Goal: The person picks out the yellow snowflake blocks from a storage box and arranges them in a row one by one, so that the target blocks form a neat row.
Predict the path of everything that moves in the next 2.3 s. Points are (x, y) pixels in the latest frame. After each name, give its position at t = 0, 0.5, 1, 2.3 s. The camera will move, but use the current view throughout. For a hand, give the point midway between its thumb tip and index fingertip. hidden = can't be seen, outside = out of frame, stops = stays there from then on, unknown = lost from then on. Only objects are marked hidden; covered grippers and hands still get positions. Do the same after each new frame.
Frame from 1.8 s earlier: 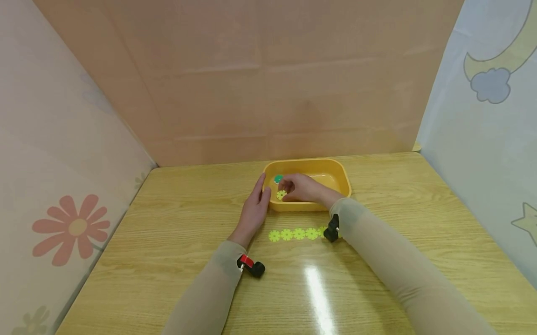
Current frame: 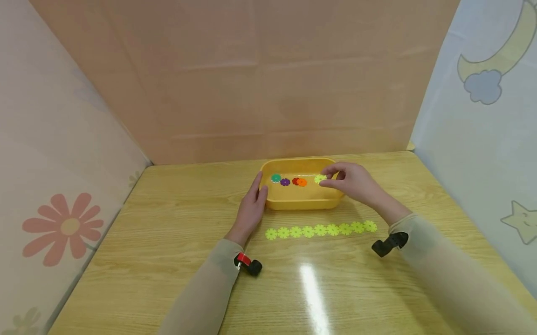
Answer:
yellow snowflake block: (320, 179) (346, 188) (369, 198) (385, 222)
right hand: (326, 181) (353, 191) (377, 202) (393, 226)

